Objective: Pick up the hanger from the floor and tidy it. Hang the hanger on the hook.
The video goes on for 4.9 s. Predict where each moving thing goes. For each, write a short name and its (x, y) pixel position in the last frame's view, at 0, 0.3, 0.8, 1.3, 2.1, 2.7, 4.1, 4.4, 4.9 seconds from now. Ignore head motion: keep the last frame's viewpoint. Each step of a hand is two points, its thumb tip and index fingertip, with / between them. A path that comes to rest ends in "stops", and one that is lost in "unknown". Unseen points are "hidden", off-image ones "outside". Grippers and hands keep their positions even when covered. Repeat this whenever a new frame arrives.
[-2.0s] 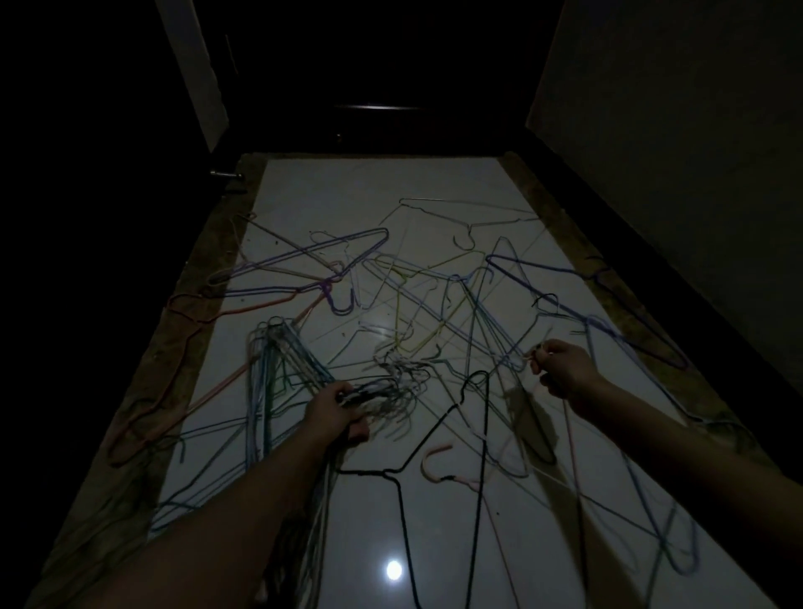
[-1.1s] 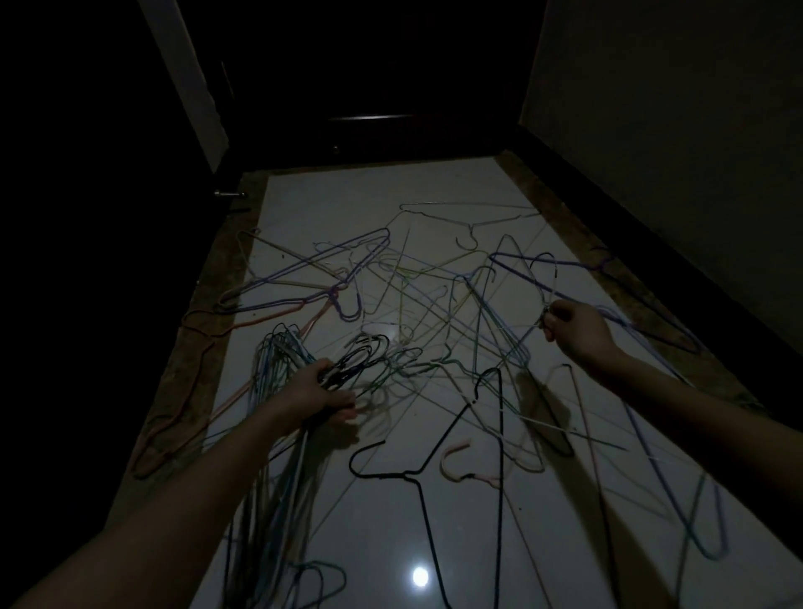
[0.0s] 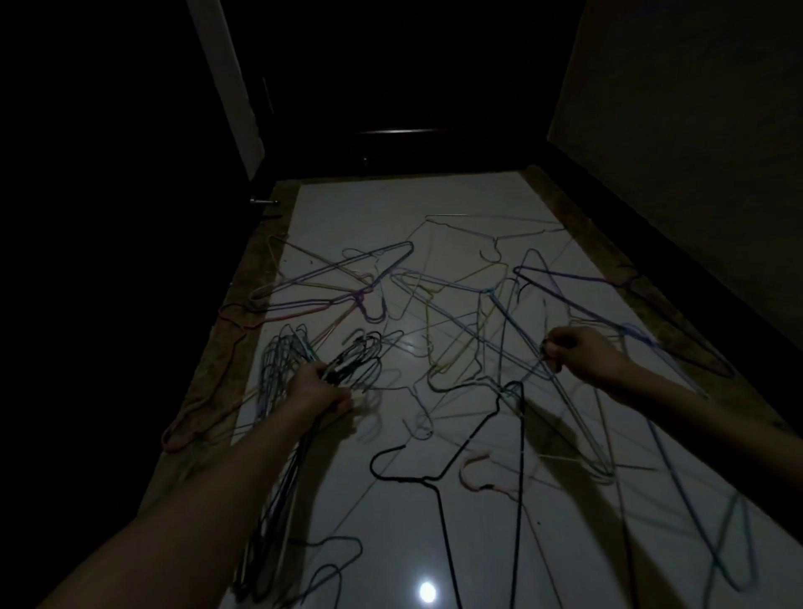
bunch of wire hangers: (289, 414) (298, 421) (305, 410) (383, 381) (420, 358) (421, 258) hidden hidden hidden
thin white wire hanger: (529, 408) (527, 422) (545, 421) (491, 360) (439, 365) hidden hidden hidden hidden
left hand: (353, 391)/(336, 374) (345, 387)/(331, 369) (342, 352)/(338, 341) (409, 314)/(406, 291) (416, 309)/(416, 276) (426, 203)/(411, 170) unknown
right hand: (550, 346)/(553, 363) (540, 354)/(541, 370) (553, 347)/(539, 352) (479, 285)/(471, 287) (428, 318)/(432, 319) (446, 257)/(440, 233) unknown

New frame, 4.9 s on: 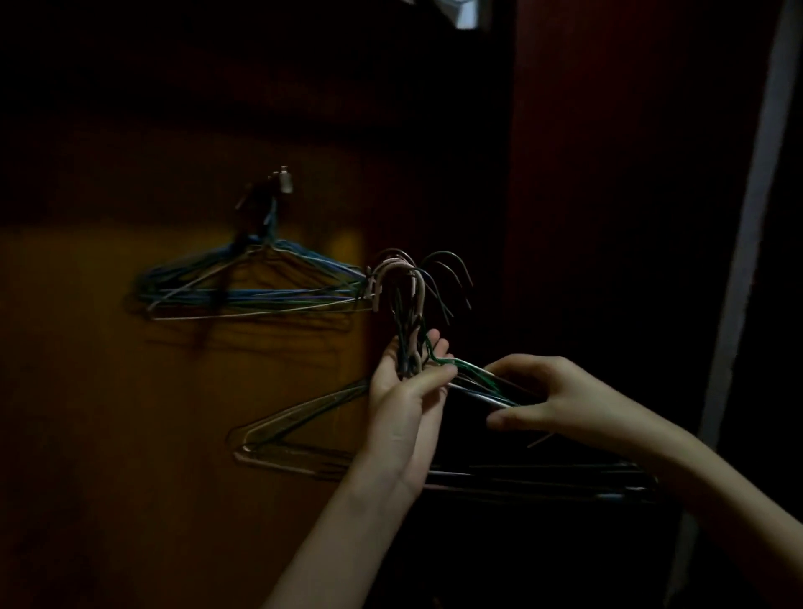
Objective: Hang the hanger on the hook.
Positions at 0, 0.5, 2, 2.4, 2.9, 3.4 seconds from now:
bunch of wire hangers: (433, 408) (327, 393) (224, 312) (209, 314) (214, 328) (220, 340)
thin white wire hanger: hidden (341, 362) (294, 262) (282, 267) (279, 276) (269, 272)
left hand: (452, 376)/(418, 328) (340, 353)/(300, 323) (242, 281)/(215, 251) (231, 279)/(202, 248) (233, 293)/(205, 263) (246, 294)/(223, 272)
right hand: (477, 419)/(472, 374) (383, 326)/(375, 341) (321, 241)/(317, 238) (311, 247)/(307, 246) (315, 256)/(318, 249) (261, 303)/(253, 302)

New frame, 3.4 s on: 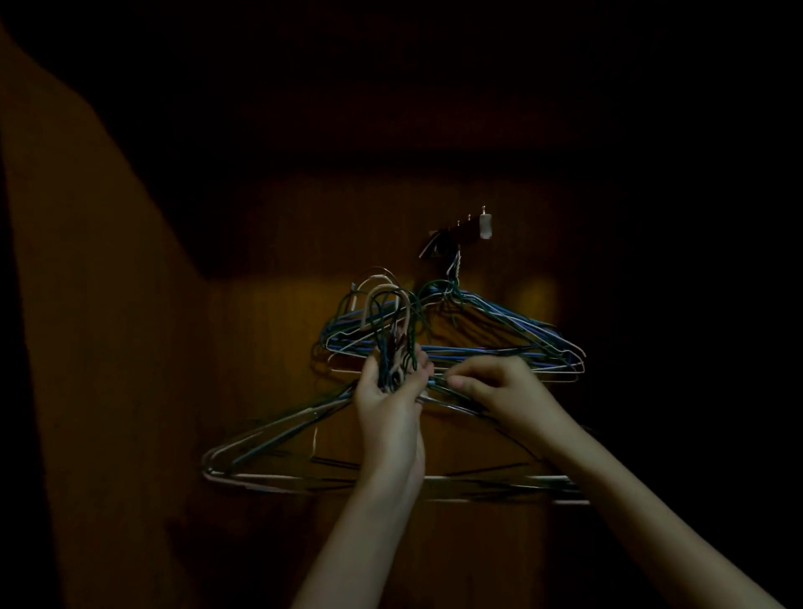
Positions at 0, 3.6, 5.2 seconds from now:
bunch of wire hangers: (395, 427) (424, 454) (415, 444)
green wire hanger: (420, 433) (491, 365) (454, 341)
left hand: (429, 368)/(406, 341) (450, 405)/(410, 354) (436, 396)/(391, 350)
right hand: (443, 377)/(434, 375) (569, 371)/(565, 364) (478, 362)/(470, 356)

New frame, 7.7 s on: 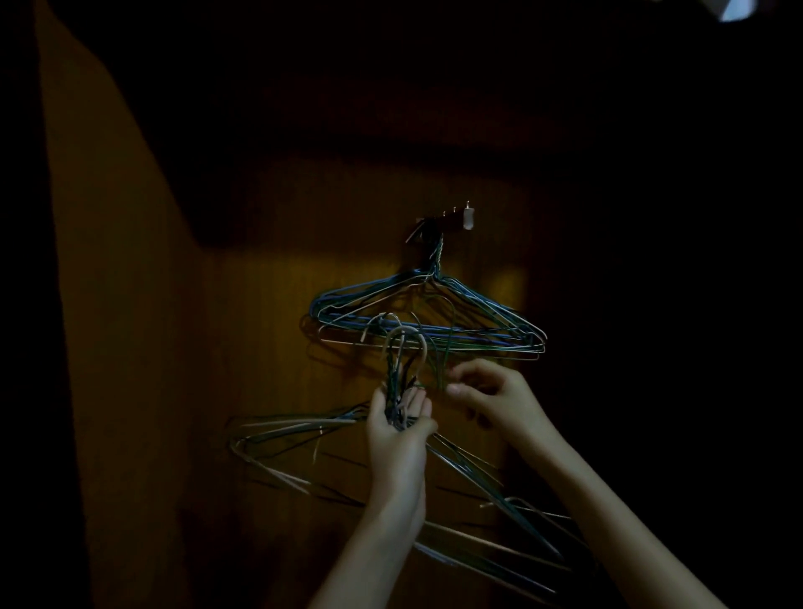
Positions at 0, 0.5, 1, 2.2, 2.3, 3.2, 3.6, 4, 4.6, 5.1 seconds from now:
bunch of wire hangers: hidden (410, 427) (399, 399) (378, 391) (379, 395) (391, 418) (378, 414) (388, 419) (388, 423) (381, 427)
green wire hanger: (433, 439) (439, 404) (454, 320) (435, 316) stops
thick white wire hanger: hidden hidden hidden hidden hidden (416, 422) (437, 373) (455, 356) (427, 360) (439, 388)
right hand: (445, 391)/(446, 381) (504, 398)/(504, 394) (521, 311)/(518, 305) (486, 304)/(489, 297) (484, 305)/(483, 300) (426, 373)/(423, 379) (485, 339)/(478, 342) (494, 325)/(487, 322) (473, 337)/(468, 335) (482, 351)/(474, 351)

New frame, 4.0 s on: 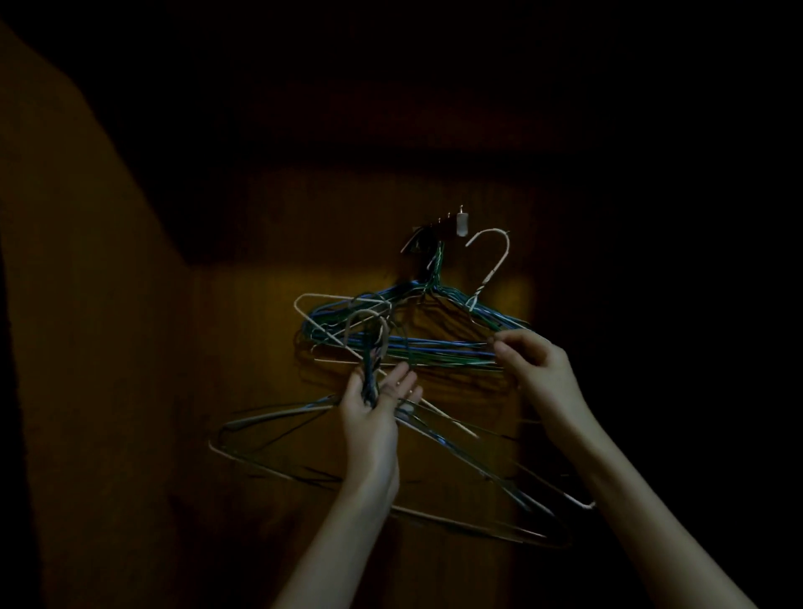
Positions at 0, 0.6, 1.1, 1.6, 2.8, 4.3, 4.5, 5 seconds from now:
bunch of wire hangers: (379, 450) (377, 455) (369, 459) (387, 441) (360, 394) (371, 434) (366, 439) (363, 421)
thick white wire hanger: (452, 377) (419, 383) (433, 414) (444, 397) (431, 329) stops
dark green wire hanger: hidden hidden hidden hidden hidden (398, 434) (416, 419) (446, 380)
left hand: (390, 381)/(373, 352) (407, 387)/(406, 359) (389, 387)/(382, 354) (400, 371)/(393, 342) (379, 325)/(361, 303) (393, 364)/(382, 329) (395, 367)/(381, 332) (382, 353)/(366, 318)
right hand: (495, 340)/(487, 338) (471, 355)/(466, 353) (483, 370)/(474, 370) (519, 378)/(516, 373) (478, 307)/(477, 305) (421, 381)/(413, 386) (441, 366)/(433, 371) (492, 351)/(483, 350)

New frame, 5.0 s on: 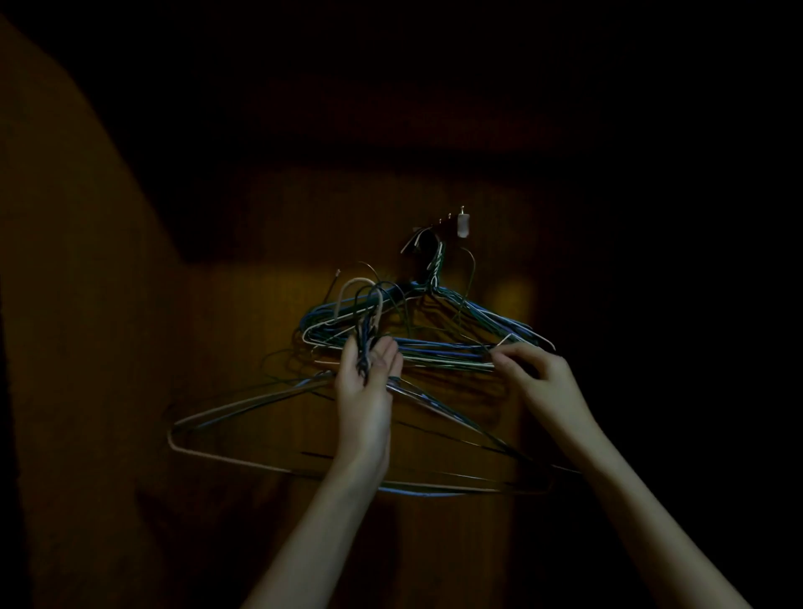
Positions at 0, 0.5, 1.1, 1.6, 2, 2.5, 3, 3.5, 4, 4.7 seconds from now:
bunch of wire hangers: (360, 423) (356, 417) (346, 392) (346, 393) (350, 406) (350, 428) (354, 446) (356, 431) (343, 411) (336, 398)
dark green wire hanger: (445, 383) (456, 360) (437, 329) stops
blue wire hanger: hidden hidden hidden hidden hidden (370, 434) (400, 431) (439, 406) (451, 346) (434, 339)
left hand: (380, 355)/(365, 319) (376, 352)/(365, 319) (365, 330)/(355, 298) (364, 331)/(357, 299) (367, 340)/(349, 312) (375, 363)/(358, 323) (384, 378)/(376, 340) (378, 363)/(366, 330) (364, 344)/(355, 312) (351, 338)/(342, 307)
right hand: (492, 354)/(483, 353) (497, 346)/(491, 335) (473, 294)/(467, 291) (468, 302)/(464, 300) (466, 312)/(465, 308) (399, 384)/(389, 389) (432, 379)/(428, 381) (482, 375)/(481, 369) (492, 306)/(488, 301) (471, 307)/(465, 303)

